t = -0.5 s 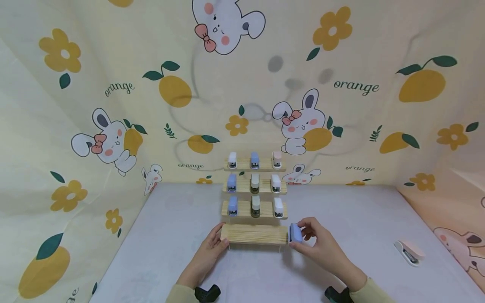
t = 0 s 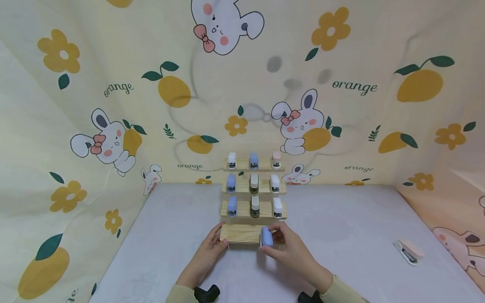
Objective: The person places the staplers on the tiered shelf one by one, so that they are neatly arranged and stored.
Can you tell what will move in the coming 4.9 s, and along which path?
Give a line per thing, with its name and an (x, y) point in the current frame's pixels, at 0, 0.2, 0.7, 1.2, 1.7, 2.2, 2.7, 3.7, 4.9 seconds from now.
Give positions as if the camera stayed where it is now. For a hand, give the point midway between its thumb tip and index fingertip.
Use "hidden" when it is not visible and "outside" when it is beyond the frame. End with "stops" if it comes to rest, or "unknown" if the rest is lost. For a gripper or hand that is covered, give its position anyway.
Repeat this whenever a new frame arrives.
blue mini stapler: (266, 237) (255, 237) (242, 230) (240, 231) (236, 229) stops
pink mini stapler: (408, 252) (408, 252) (408, 252) (408, 252) (408, 252) (408, 252) (408, 252) (408, 252) (402, 244)
right hand: (268, 238) (257, 237) (244, 231) (243, 233) (242, 231) (240, 231) (243, 235) (347, 224) (397, 236)

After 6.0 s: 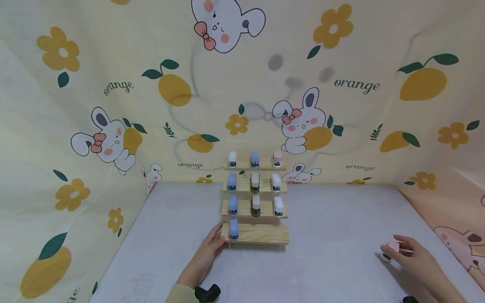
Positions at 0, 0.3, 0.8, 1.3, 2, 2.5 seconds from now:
pink mini stapler: (390, 248) (366, 244) (324, 237) (289, 243) (260, 232) (257, 230)
right hand: (393, 241) (368, 234) (325, 231) (291, 239) (262, 232) (261, 232)

